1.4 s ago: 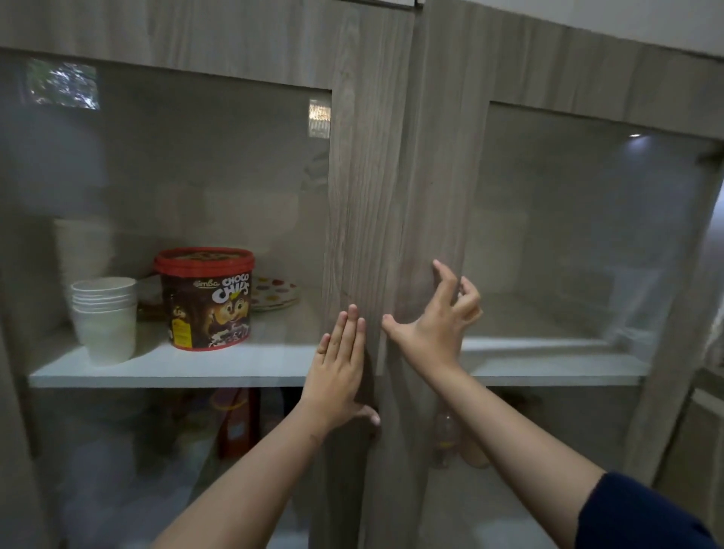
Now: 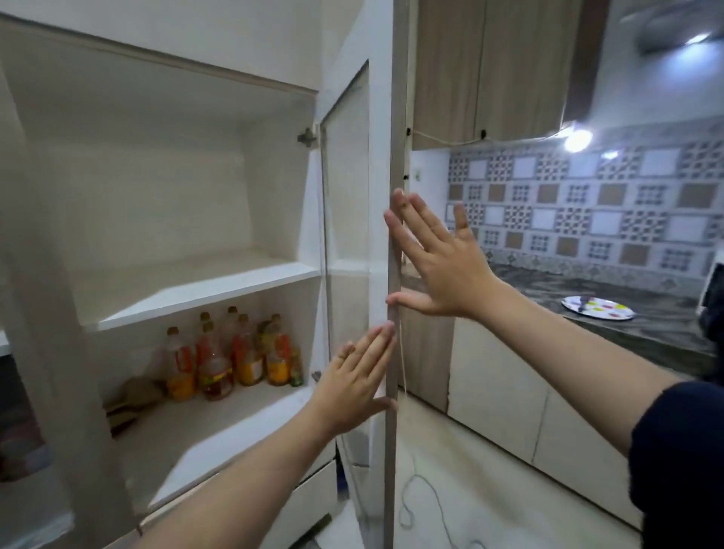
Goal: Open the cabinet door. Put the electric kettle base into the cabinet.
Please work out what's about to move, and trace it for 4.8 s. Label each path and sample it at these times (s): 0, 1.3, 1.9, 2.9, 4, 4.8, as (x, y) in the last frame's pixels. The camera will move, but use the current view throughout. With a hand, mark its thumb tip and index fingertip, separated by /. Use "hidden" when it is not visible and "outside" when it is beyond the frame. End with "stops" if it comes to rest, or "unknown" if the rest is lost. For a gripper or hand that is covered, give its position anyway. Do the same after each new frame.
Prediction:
wood-framed glass cabinet door: (356, 283) (413, 270) (366, 259) stops
left hand: (396, 404)/(387, 331) (532, 314)/(541, 273) (431, 337)/(414, 302) unknown
right hand: (387, 295)/(392, 208) (536, 250)/(545, 204) (425, 286)/(426, 248) unknown

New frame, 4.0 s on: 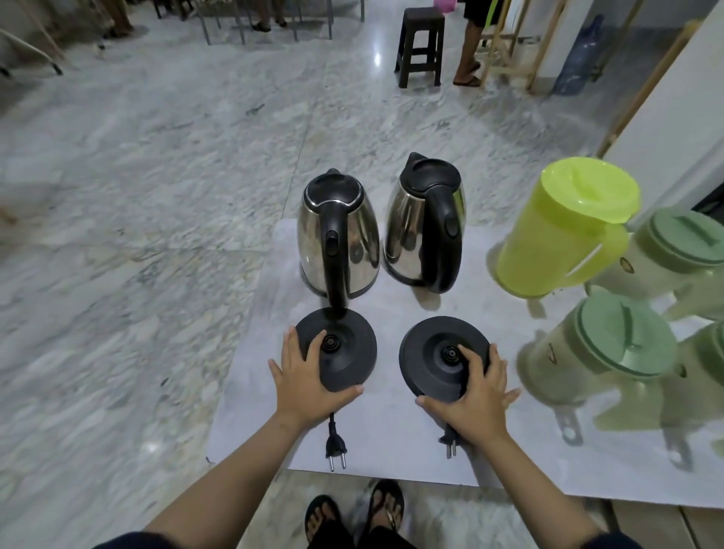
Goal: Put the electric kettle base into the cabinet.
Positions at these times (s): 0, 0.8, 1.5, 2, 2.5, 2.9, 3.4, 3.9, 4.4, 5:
black round kettle base: (335, 346) (332, 384) outside hidden hidden hidden hidden hidden hidden hidden
black round kettle base: (445, 357) (446, 384) outside hidden hidden hidden hidden hidden hidden hidden
left hand: (362, 386)/(324, 330) (361, 433)/(329, 367) outside unknown
right hand: (417, 399)/(457, 349) (410, 427)/(457, 368) outside unknown

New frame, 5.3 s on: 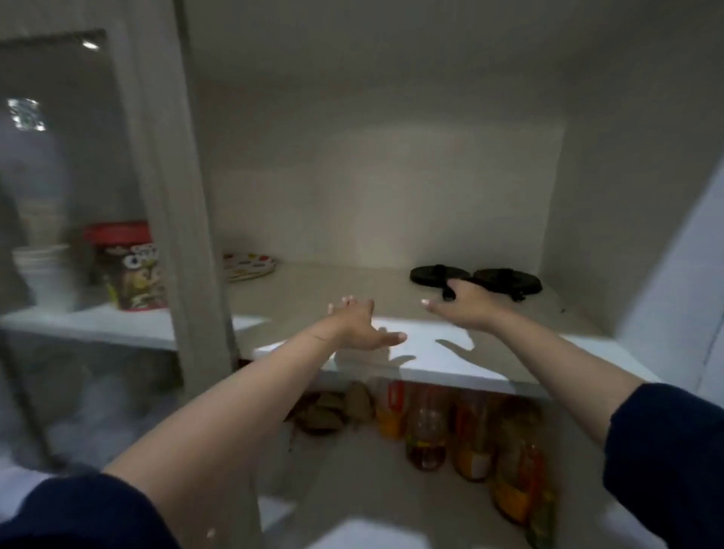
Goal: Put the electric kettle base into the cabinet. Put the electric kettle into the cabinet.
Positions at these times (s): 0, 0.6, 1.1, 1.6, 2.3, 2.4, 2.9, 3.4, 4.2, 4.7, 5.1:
steel electric kettle: hidden hidden hidden hidden hidden hidden hidden hidden outside (397, 281) (426, 214)
steel electric kettle: hidden hidden hidden hidden hidden hidden hidden hidden outside (656, 291) (546, 199)
left hand: (407, 334)/(370, 296) outside unknown
right hand: (421, 301)/(445, 285) outside unknown

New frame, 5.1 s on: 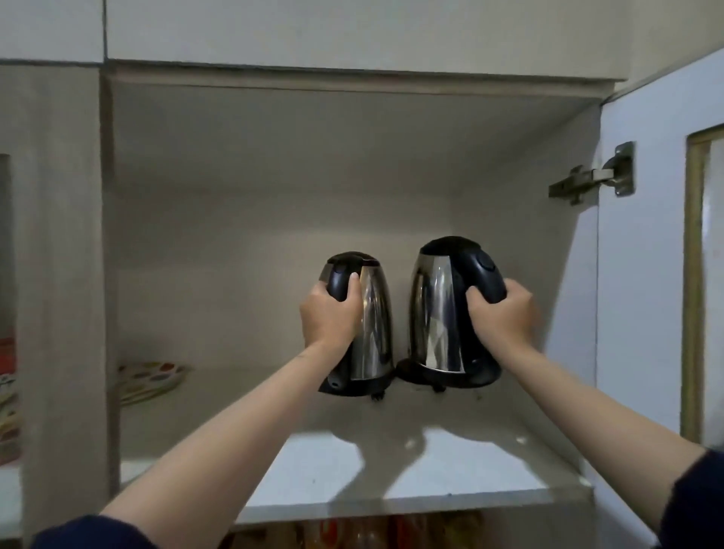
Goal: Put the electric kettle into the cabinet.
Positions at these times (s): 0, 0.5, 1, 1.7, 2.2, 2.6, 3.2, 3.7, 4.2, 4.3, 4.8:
steel electric kettle: (354, 324) (369, 320) (372, 323) (361, 330) stops
steel electric kettle: (452, 312) (434, 316) (426, 325) (419, 326) (425, 329) stops
left hand: (352, 274)/(346, 294) (366, 288)/(360, 301) (381, 302)/(378, 310) (378, 304)/(365, 312) (385, 306)/(361, 309) (394, 308)/(365, 309) (394, 312)/(379, 311) (387, 310)/(378, 311) (388, 310)/(378, 312) (388, 310)/(377, 313) (389, 312)/(371, 310)
right hand: (474, 290)/(483, 304) (447, 299)/(453, 307) (440, 310)/(444, 317) (429, 313)/(434, 320) (432, 315)/(439, 316) (445, 316)/(450, 288) (440, 319)/(445, 287) (453, 321)/(457, 289) (459, 330)/(466, 301) (459, 327)/(467, 299) (467, 344)/(475, 317)

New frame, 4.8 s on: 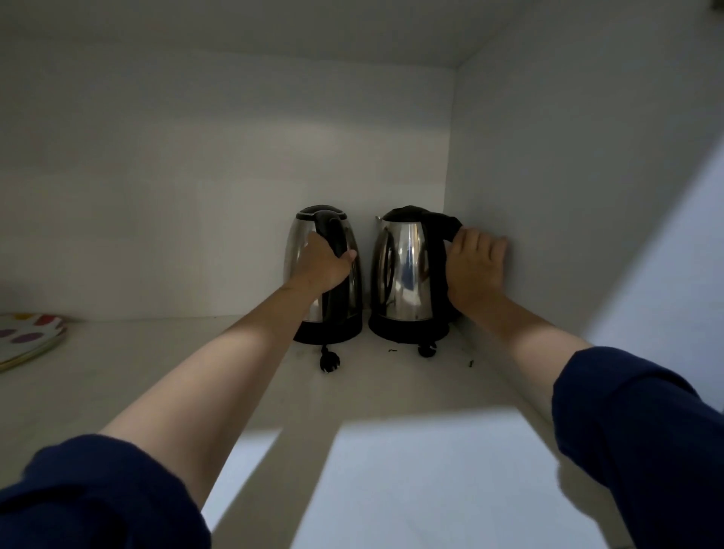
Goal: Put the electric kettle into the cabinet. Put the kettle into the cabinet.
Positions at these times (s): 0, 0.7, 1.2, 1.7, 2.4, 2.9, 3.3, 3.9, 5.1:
left hand: (354, 249)/(329, 245) (343, 288)/(305, 264) (197, 481)/(109, 411) unknown
right hand: (463, 295)/(477, 257) (422, 303)/(451, 249) (332, 446)/(384, 353) unknown

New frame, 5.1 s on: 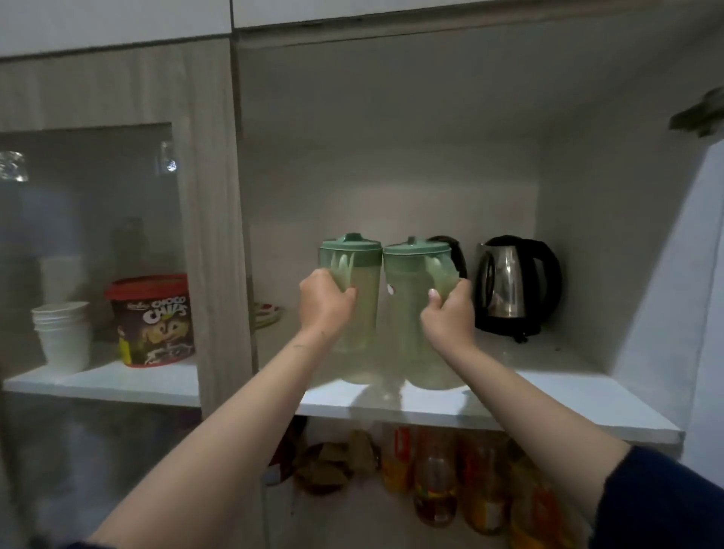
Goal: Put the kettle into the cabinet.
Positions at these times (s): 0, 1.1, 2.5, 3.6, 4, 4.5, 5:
pale green lidded jug: (350, 306) (339, 280) (334, 302) hidden hidden hidden hidden
pale green lidded jug: (421, 311) (382, 285) (386, 301) hidden hidden hidden hidden
left hand: (352, 285)/(341, 292) (343, 280)/(332, 285) (264, 475)/(247, 472) outside outside outside unknown
right hand: (435, 290)/(443, 293) (387, 287)/(393, 291) (321, 450)/(330, 411) outside outside outside outside

